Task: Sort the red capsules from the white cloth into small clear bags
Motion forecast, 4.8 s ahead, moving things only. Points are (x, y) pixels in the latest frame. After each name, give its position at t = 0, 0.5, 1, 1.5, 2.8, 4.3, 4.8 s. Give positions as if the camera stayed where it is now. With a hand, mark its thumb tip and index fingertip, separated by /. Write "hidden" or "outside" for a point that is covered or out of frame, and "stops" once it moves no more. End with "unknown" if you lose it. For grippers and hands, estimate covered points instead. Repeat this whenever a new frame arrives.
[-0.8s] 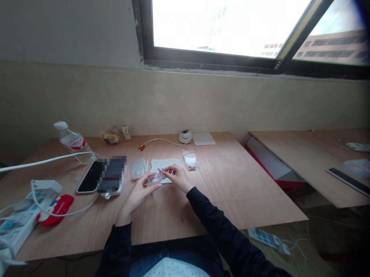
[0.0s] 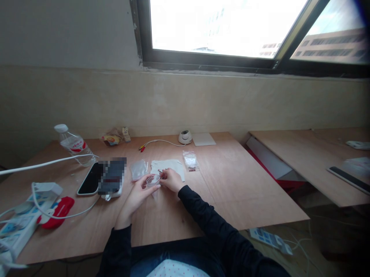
small clear zip bag: (153, 182) (153, 183) (152, 183) (151, 182) (168, 182) stops
left hand: (159, 185)/(157, 176) (160, 185)/(157, 176) (159, 185)/(157, 176) (158, 182)/(155, 175) (160, 176)/(160, 177) (166, 179)/(165, 179) (166, 179)/(166, 178)
right hand: (160, 181)/(161, 179) (161, 180)/(160, 181) (159, 171)/(159, 171) (158, 178)/(155, 175) (176, 172)/(174, 174) (173, 176)/(171, 177) (170, 177)/(169, 179)

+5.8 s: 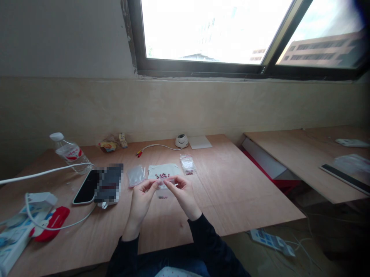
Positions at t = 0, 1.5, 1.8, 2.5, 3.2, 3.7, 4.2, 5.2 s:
small clear zip bag: (162, 189) (163, 189) (164, 192) (185, 167) (187, 164) (186, 162) (188, 165) (188, 165)
left hand: (161, 182)/(163, 181) (160, 183)/(161, 183) (160, 184)/(162, 183) (146, 182)/(145, 179) (139, 188)/(143, 183) (135, 189)/(139, 184) (135, 188)/(138, 182) (137, 191)/(138, 183)
right hand: (166, 181)/(165, 182) (169, 181)/(167, 184) (170, 181)/(167, 181) (189, 171)/(189, 164) (190, 165)/(194, 153) (182, 164)/(187, 155) (182, 166)/(187, 158) (147, 182)/(144, 176)

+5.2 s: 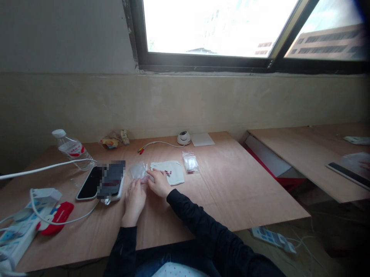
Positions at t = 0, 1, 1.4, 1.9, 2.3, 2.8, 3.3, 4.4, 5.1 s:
small clear zip bag: (140, 174) (147, 179) (150, 180) (153, 181) (154, 183) (155, 182) (156, 183) (157, 192) (155, 189)
left hand: (139, 187)/(140, 179) (148, 179)/(147, 174) (151, 179)/(148, 171) (155, 181)/(155, 176) (155, 181)/(158, 182) (155, 182)/(156, 188) (155, 182)/(155, 189) (159, 197)/(162, 178) (161, 194)/(156, 178)
right hand: (149, 179)/(145, 173) (149, 172)/(149, 170) (153, 174)/(154, 169) (156, 175)/(157, 171) (156, 178)/(158, 183) (158, 182)/(160, 188) (159, 182)/(161, 188) (158, 196)/(157, 182) (172, 174)/(170, 170)

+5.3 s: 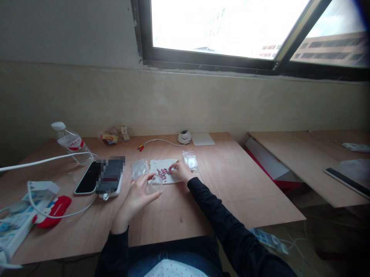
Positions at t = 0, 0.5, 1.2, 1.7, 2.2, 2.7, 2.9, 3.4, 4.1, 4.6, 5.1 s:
left hand: (160, 191)/(157, 175) (160, 186)/(158, 178) (159, 187)/(157, 176) (159, 186)/(155, 175) (158, 185)/(155, 175) (158, 184)/(155, 174) (159, 185)/(156, 175) (161, 186)/(158, 176) (159, 188)/(156, 176) stops
right hand: (170, 172)/(170, 170) (169, 171)/(169, 170) (169, 170)/(168, 166) (170, 170)/(170, 170) (162, 174)/(163, 173) (165, 182)/(166, 181) (166, 182)/(165, 181) (158, 178)/(159, 177) (162, 182)/(163, 180) (157, 185)/(158, 183) (159, 180)/(160, 181)

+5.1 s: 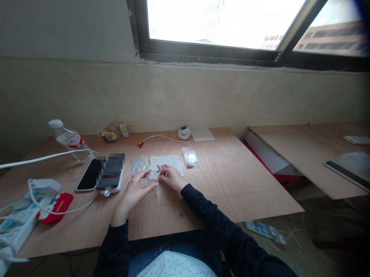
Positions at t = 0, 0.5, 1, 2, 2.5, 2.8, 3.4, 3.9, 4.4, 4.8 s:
small clear zip bag: (153, 179) (154, 180) (153, 180) (155, 180) (157, 184) (159, 185) (165, 189) (167, 186) stops
left hand: (156, 184)/(152, 171) (158, 183)/(156, 171) (156, 183)/(153, 172) (159, 182)/(157, 172) (157, 177)/(156, 174) (157, 177)/(158, 177) (160, 178)/(162, 183) stops
right hand: (159, 176)/(160, 176) (153, 171)/(157, 174) (159, 172)/(158, 171) (156, 170)/(155, 170) (155, 190)/(157, 172) (161, 179)/(160, 175) (166, 177)/(164, 178) (167, 176)/(166, 178) stops

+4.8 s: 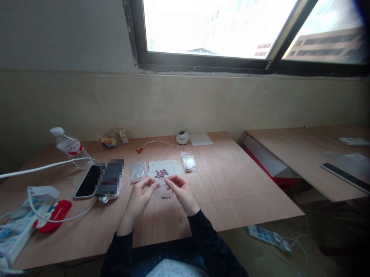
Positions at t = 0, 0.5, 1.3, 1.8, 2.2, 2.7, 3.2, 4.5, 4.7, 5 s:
small clear zip bag: (164, 189) (164, 190) (163, 190) (163, 189) (164, 186) (164, 186) (163, 186) (170, 193) (172, 193) (176, 191)
left hand: (159, 183)/(159, 187) (159, 183)/(161, 186) (159, 183)/(161, 185) (161, 182)/(162, 184) (158, 180)/(157, 183) (157, 182)/(156, 185) (158, 180)/(158, 181) (164, 181)/(166, 184) (165, 182)/(167, 185) (171, 180)/(173, 185)
right hand: (166, 181)/(166, 182) (163, 183)/(163, 184) (162, 182)/(162, 183) (163, 181)/(162, 181) (167, 178)/(166, 178) (168, 179)/(167, 180) (169, 177)/(166, 178) (169, 183)/(182, 191) (170, 184)/(182, 195) (182, 181)/(186, 192)

